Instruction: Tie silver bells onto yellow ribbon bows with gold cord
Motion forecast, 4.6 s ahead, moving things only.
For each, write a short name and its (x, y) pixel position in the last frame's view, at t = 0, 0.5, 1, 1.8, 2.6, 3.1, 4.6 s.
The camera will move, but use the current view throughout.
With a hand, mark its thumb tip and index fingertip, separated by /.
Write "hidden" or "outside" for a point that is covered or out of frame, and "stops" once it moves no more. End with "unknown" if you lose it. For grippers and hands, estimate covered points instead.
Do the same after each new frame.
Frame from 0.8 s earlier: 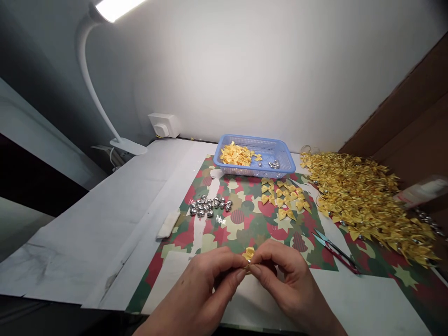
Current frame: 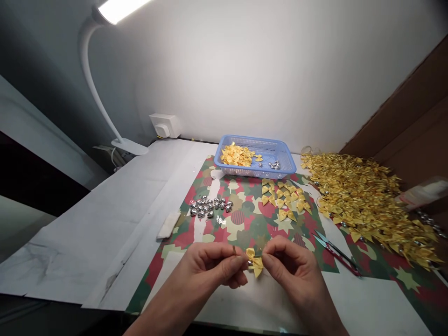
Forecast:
left hand: (249, 256)/(253, 267) (249, 268)/(255, 266) (247, 266)/(253, 277) (252, 281)/(257, 302) (259, 282)/(260, 294) (255, 266)/(253, 284) (249, 271)/(253, 289)
right hand: (262, 256)/(264, 268) (256, 264)/(254, 276) (254, 266)/(252, 275) (265, 278)/(263, 298) (271, 279)/(262, 289) (271, 268)/(261, 277) (262, 273)/(255, 284)

